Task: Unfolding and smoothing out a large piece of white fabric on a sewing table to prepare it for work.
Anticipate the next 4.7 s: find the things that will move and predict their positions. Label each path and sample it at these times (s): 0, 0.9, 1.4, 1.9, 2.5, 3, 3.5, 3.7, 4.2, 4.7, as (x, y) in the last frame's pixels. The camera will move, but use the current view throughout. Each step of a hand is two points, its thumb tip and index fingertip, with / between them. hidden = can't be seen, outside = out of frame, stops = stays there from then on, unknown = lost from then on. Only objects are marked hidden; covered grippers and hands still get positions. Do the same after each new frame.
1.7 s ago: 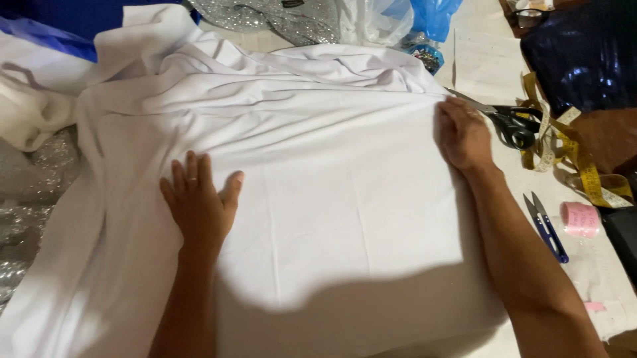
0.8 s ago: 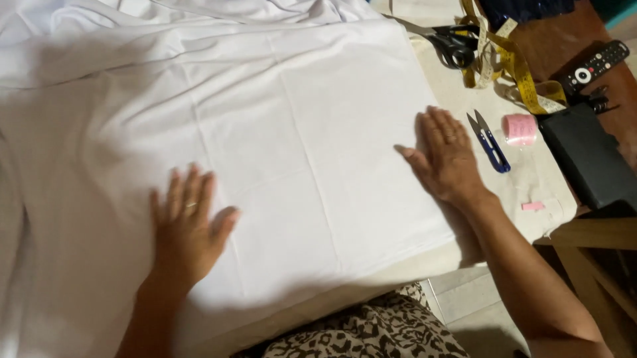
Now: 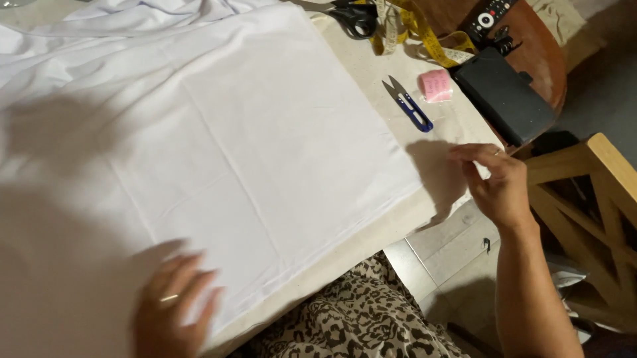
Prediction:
left hand: (215, 290)/(209, 273) (324, 247)/(302, 187) (312, 249)/(286, 186) (223, 218)/(167, 178) (225, 217)/(170, 179) (225, 218)/(169, 179) (223, 220)/(168, 179) (223, 219)/(170, 178) (170, 318)/(146, 278) outside
right hand: (462, 161)/(451, 157) (360, 192)/(383, 138) (364, 181)/(377, 140) (365, 188)/(373, 148) (366, 188)/(373, 147) (363, 189)/(373, 147) (361, 189)/(370, 148) (362, 189)/(371, 149) (397, 210)/(386, 191) (405, 199)/(395, 192)

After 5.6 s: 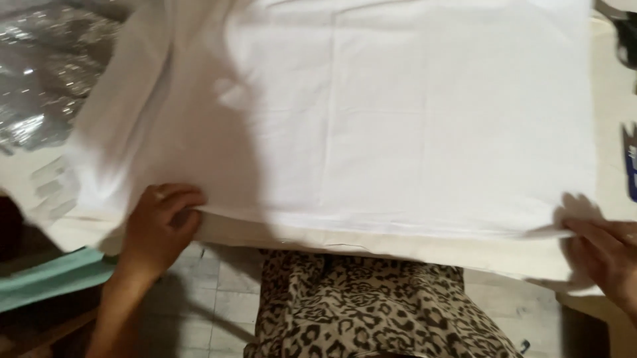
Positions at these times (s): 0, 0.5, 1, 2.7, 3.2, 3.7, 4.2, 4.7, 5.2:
large white fabric: (328, 94) (323, 111) (326, 95) hidden (340, 135) (344, 117) (347, 113) (335, 105) (334, 106)
left hand: (195, 215)/(204, 202) (164, 212)/(176, 206) (124, 214)/(141, 204) unknown

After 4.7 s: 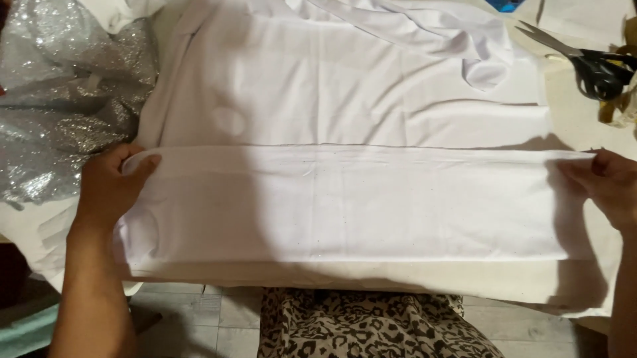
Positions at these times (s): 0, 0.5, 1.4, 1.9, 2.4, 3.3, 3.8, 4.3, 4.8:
large white fabric: (323, 134) (323, 135) (329, 134) (333, 134) (326, 128) (333, 127) (325, 132) (333, 124) (335, 118)
left hand: (154, 160)/(154, 162) (158, 154)/(152, 157) (162, 151)/(154, 145) (294, 126)/(289, 115) (266, 59)/(262, 51) (246, 55)/(246, 55) (216, 62)/(214, 56) (320, 132)/(307, 95) (398, 167)/(403, 133)
right hand: (562, 164)/(577, 173) (553, 153)/(563, 166) (559, 148)/(573, 147) (533, 84)/(550, 75) (519, 66)/(526, 66) (534, 60)/(543, 56) (494, 82)/(496, 82) (423, 164)/(433, 115) (431, 174)/(436, 128)

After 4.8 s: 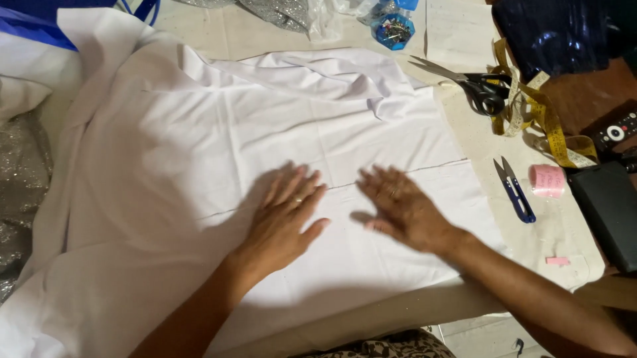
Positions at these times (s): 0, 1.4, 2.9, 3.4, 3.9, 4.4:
left hand: (328, 223)/(326, 187) (153, 254)/(146, 243) (138, 249)/(138, 241) (137, 250)/(124, 259) (133, 239)/(128, 243) (68, 268)/(56, 272)
right hand: (358, 227)/(352, 181) (460, 173)/(460, 166) (465, 164)/(474, 159) (459, 161)/(462, 162) (454, 166)/(456, 162) (460, 159)/(471, 156)

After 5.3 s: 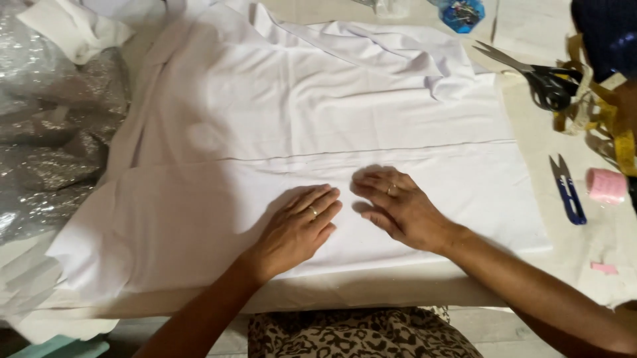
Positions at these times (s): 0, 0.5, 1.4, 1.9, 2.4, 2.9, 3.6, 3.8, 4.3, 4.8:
large white fabric: (299, 154) (295, 149) (290, 154) (297, 145) (297, 145) (297, 145) (297, 145) (297, 145) (319, 144) (326, 144)
left hand: (333, 225)/(342, 204) (336, 244)/(325, 182) (216, 236)/(168, 200) (238, 229)/(191, 197) (239, 235)/(193, 197) (235, 237)/(190, 198) (260, 241)/(222, 200) (347, 296)/(344, 229) (420, 260)/(487, 254) (479, 289)/(513, 248)
right hand: (359, 211)/(350, 189) (354, 234)/(346, 181) (395, 232)/(409, 180) (462, 217)/(490, 175) (423, 254)/(449, 196) (526, 238)/(543, 202) (486, 236)/(509, 176) (519, 216)/(512, 177) (501, 149)/(502, 141) (501, 141)/(501, 138)

